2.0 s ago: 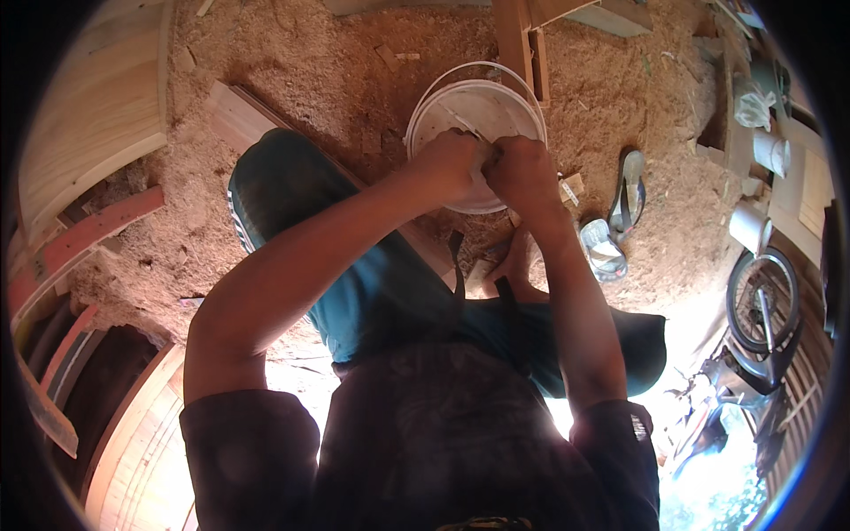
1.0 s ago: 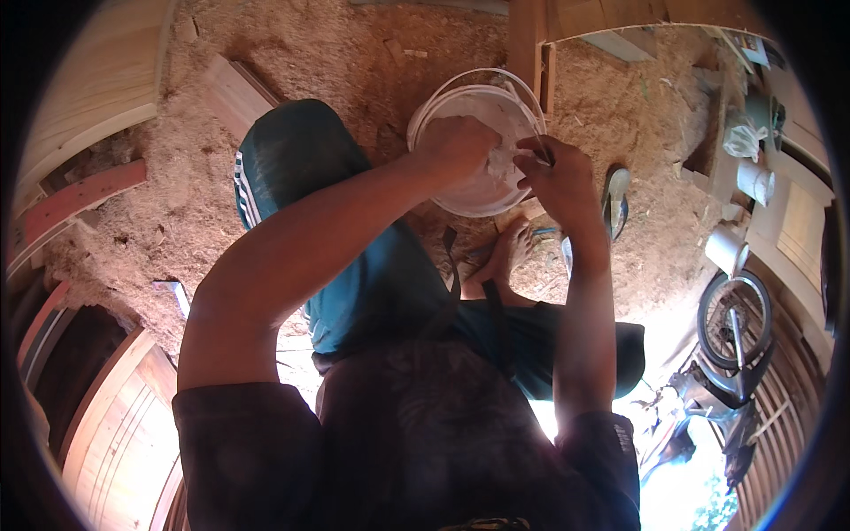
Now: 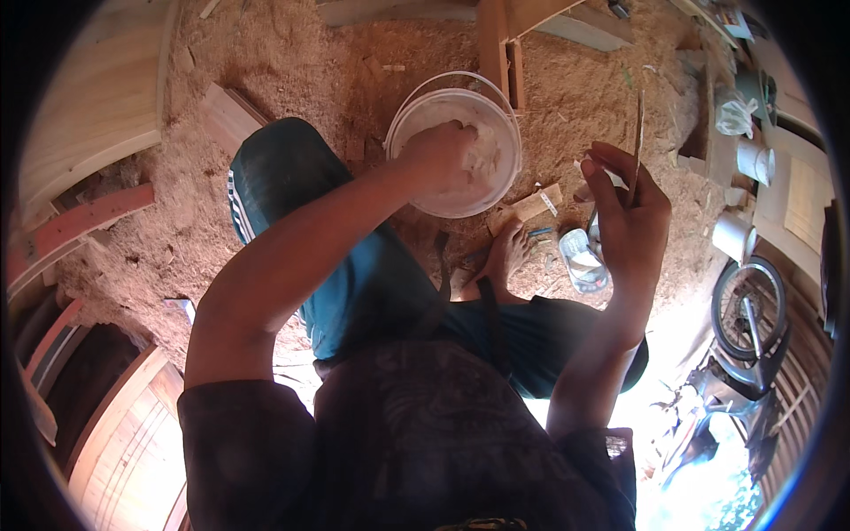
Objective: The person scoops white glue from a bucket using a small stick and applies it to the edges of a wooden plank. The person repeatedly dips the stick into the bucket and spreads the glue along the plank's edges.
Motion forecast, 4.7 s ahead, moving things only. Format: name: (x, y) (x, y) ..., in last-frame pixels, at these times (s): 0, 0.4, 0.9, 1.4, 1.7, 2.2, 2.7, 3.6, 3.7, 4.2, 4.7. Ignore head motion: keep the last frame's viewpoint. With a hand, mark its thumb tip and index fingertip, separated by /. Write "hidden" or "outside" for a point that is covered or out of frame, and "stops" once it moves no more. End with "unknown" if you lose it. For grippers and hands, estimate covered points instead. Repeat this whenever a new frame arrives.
small flat wooden glue stick: (639, 143) (654, 145) (488, 148) (490, 130) (504, 121) (509, 114) (524, 106) (546, 104) (524, 114) (506, 110) (502, 112)
crumpled whitish lump of dried glue: (481, 149) (467, 121) (469, 118) (491, 141) (498, 136) (496, 138) (500, 126) (498, 117) (484, 118) (453, 125) (464, 115)
left hand: (471, 172)/(465, 145) (473, 139)/(458, 121) (471, 128)/(460, 118) (488, 153)/(491, 137) (481, 156)/(484, 114) (501, 178)/(484, 180) (482, 148)/(480, 159) (473, 133)/(473, 120) (471, 132)/(470, 120) (441, 125)/(448, 110) (460, 138)/(448, 96)
right hand: (586, 164)/(594, 152) (592, 159)/(595, 149) (498, 179)/(512, 156) (482, 168)/(498, 126) (496, 156)/(512, 138) (497, 152)/(512, 138) (499, 142)/(512, 136) (504, 134)/(516, 124) (492, 150)/(502, 133) (512, 155)/(511, 103) (501, 143)/(529, 70)

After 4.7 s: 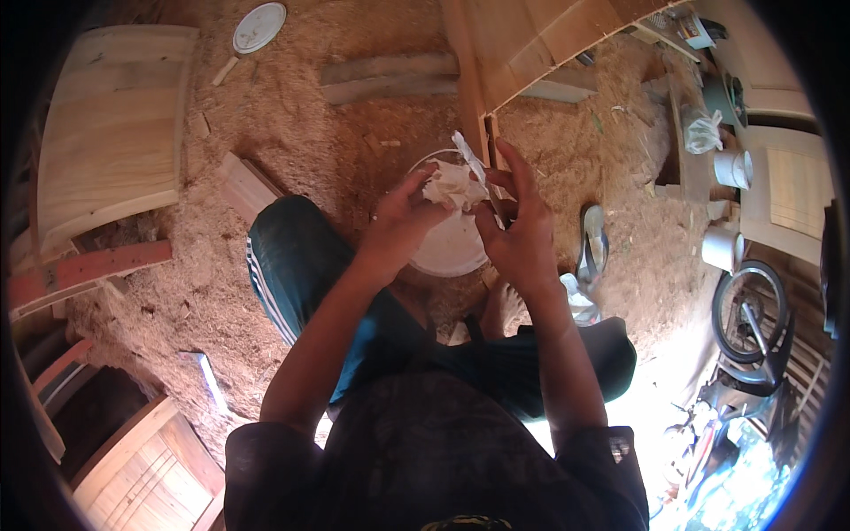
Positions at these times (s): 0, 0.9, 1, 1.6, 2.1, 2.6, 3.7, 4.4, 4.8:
small flat wooden glue stick: (483, 182) (543, 132) (539, 122) (536, 127) (532, 137) (482, 120) (432, 137) (568, 161) (539, 192)
wooden plank with a tenon end: (247, 186) (247, 186) (247, 186) (247, 186) (247, 186) (325, 262) (160, 254) (252, 352) (230, 345)
crumpled whitish lump of dried glue: (453, 187) (214, 169) hidden hidden hidden hidden hidden hidden hidden
left hand: (451, 207)/(439, 170) (231, 192)/(203, 159) (228, 247)/(210, 226) (171, 317)/(163, 307) (300, 260)/(287, 272) (312, 260)/(312, 274) (177, 256)/(165, 260) (237, 385)/(217, 359) (246, 414)/(215, 387)
right hand: (485, 208)/(503, 143) (518, 159)/(538, 113) (518, 160)/(536, 115) (508, 157)/(523, 117) (522, 177)/(530, 142) (493, 152)/(484, 126) (463, 164)/(445, 145) (575, 210)/(582, 179) (552, 213)/(547, 194)

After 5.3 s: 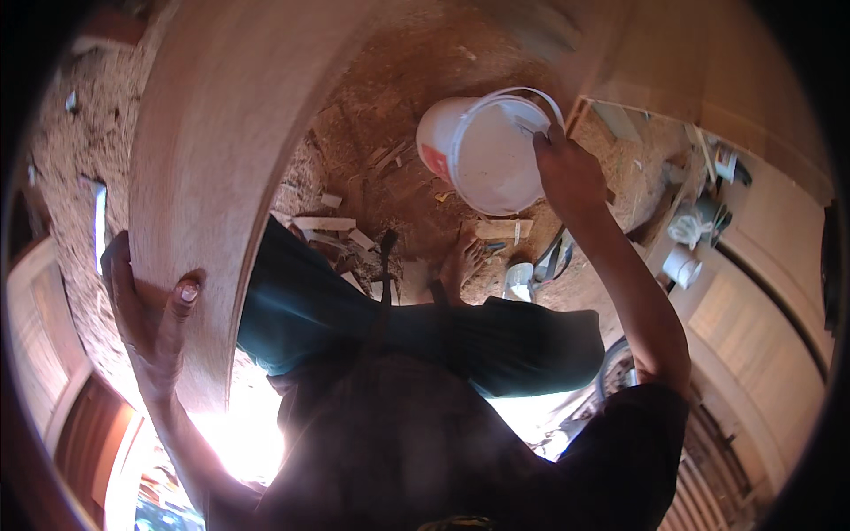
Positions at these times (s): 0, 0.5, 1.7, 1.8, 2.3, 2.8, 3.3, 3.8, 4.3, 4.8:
small flat wooden glue stick: (535, 133) (533, 164) (487, 189) (512, 181) (618, 139) (581, 47) (518, 63) (540, 33) (543, 59) (559, 84)
wooden plank with a tenon end: (206, 199) (198, 232) (215, 161) (222, 156) (292, 133) (305, 190) (310, 200) (316, 192) (322, 186) (315, 188)
left hand: (191, 281)/(139, 229) (189, 334)/(131, 260) (195, 287)/(130, 231) (188, 272)/(117, 215) (281, 243)/(206, 98) (295, 252)/(243, 133) (298, 265)/(242, 155) stops
right hand: (551, 159)/(549, 146) (542, 174)/(546, 174) (490, 195)/(483, 189) (518, 193)/(509, 181) (621, 162)/(612, 131) (605, 106)/(598, 63) (572, 115)/(550, 75) (588, 90)/(563, 47) (589, 127)/(571, 87) (593, 126)/(578, 92)

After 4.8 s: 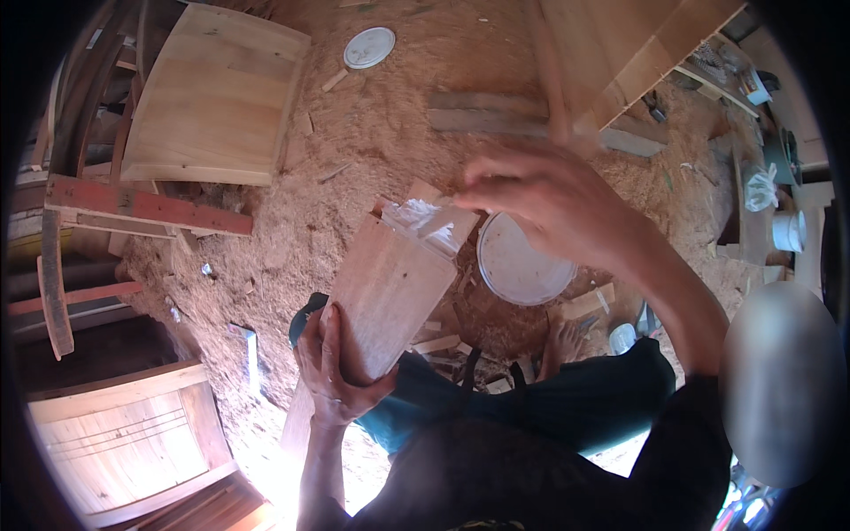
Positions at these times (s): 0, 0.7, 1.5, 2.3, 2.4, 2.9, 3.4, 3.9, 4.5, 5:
small flat wooden glue stick: (454, 200) (611, 216) (597, 232) (592, 244) (587, 246) (573, 277) (540, 308) (501, 331) (493, 322) (487, 314)
wooden plank with a tenon end: (372, 316) (352, 306) (385, 308) (403, 304) stops
white plastic glue bucket: (526, 255) (526, 255) (526, 255) (526, 255) (526, 255) (524, 274) (520, 282) (510, 293) (501, 293) (503, 290)
left hand: (385, 368)/(330, 308) (363, 357)/(283, 289) (370, 313)/(332, 274) (476, 265)/(459, 259) (474, 258)/(461, 255) (501, 316)/(493, 311) (499, 325)/(497, 307) (488, 342)/(490, 324) (481, 341)/(480, 328) (483, 339)/(482, 332)
right hand: (505, 203)/(465, 197) (623, 234)/(613, 214) (611, 247)/(601, 232) (607, 261)/(600, 246) (604, 261)/(597, 248) (593, 291)/(584, 278) (539, 330)/(540, 323) (511, 338)/(510, 331) (477, 363)/(496, 334) (494, 319)/(495, 315)

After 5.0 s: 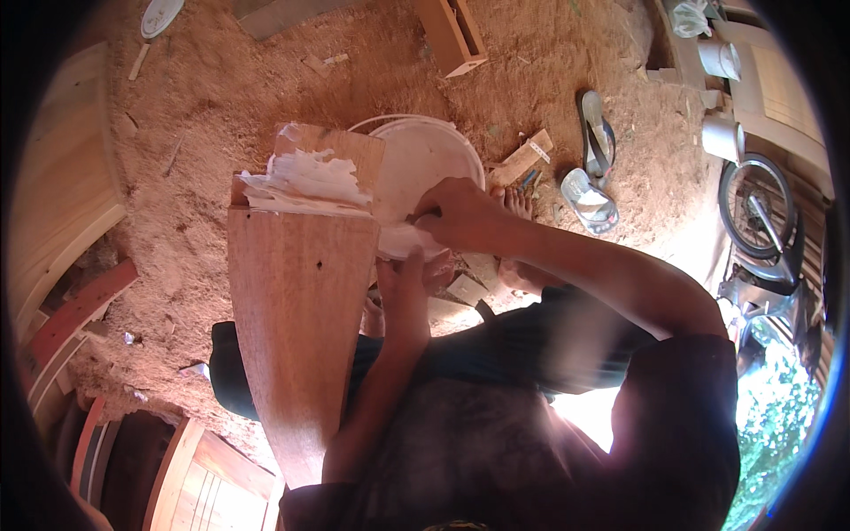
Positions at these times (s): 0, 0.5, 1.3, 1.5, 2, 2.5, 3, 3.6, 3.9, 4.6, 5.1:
small flat wooden glue stick: (413, 219) (437, 177) (355, 89) (337, 83) (324, 158) (379, 118) (425, 150) (406, 88) (397, 89) (465, 113) (507, 65)
wooden plank with a tenon end: (297, 319) (297, 319) (306, 307) (312, 310) (320, 330) (326, 318) (335, 311) (318, 300) (311, 300) (296, 276) (235, 278)
left hand: (421, 251)/(416, 240) (283, 341)/(192, 305) (282, 310)/(251, 293) (288, 323)/(256, 305) (307, 348)/(269, 326) (311, 341)/(275, 329) (317, 329)/(282, 315) (300, 318)/(269, 310) (294, 315)/(261, 305) (285, 289)/(238, 270) (274, 356)/(218, 281)
right hand: (423, 221)/(422, 215) (455, 183)/(446, 175) (428, 96)/(376, 74) (435, 81)/(365, 75) (426, 122)/(353, 148) (460, 102)/(402, 103) (507, 115)/(458, 128) (477, 58)/(429, 58) (481, 47)/(425, 49) (521, 96)/(487, 84) (544, 91)/(514, 68)

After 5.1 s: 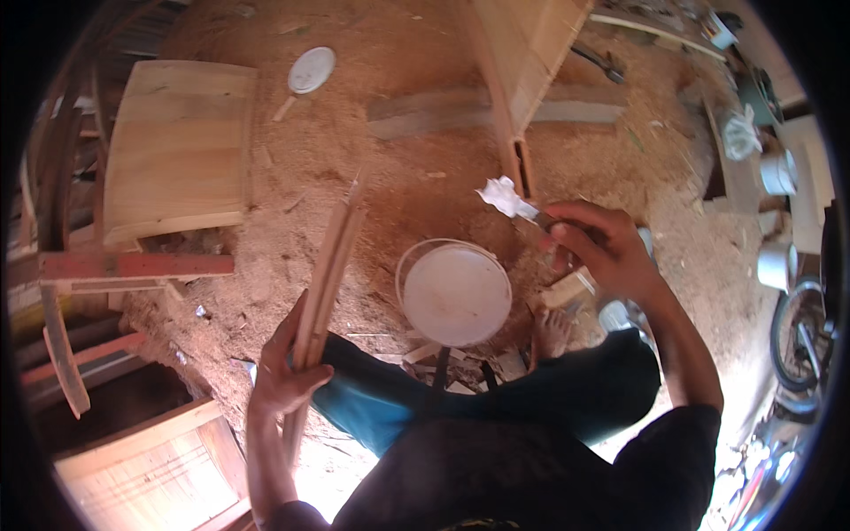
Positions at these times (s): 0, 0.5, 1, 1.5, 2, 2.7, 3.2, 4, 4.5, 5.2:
small flat wooden glue stick: (534, 215) (412, 172) (437, 211) (459, 249) (435, 153) (446, 224) (472, 250) (487, 227) (463, 235) (490, 261)
wooden plank with a tenon end: (321, 305) (309, 292) (317, 300) (332, 308) (343, 315) (341, 308) (344, 317) (345, 313) (348, 316) (350, 318)
left hand: (324, 365)/(309, 302) (286, 300)/(272, 311) (297, 301)/(281, 320) (308, 307)/(290, 324) (320, 313)/(301, 326) (320, 311)/(303, 321) (324, 316)/(305, 324) (329, 313)/(308, 322) (329, 317)/(307, 322) (329, 321)/(304, 321)
right hand: (557, 237)/(540, 217) (446, 199)/(421, 167) (491, 220)/(454, 196) (508, 257)/(474, 242) (493, 173)/(448, 151) (496, 235)/(467, 218) (516, 248)/(488, 232) (537, 226)/(501, 213) (524, 226)/(476, 218) (551, 251)/(509, 243)

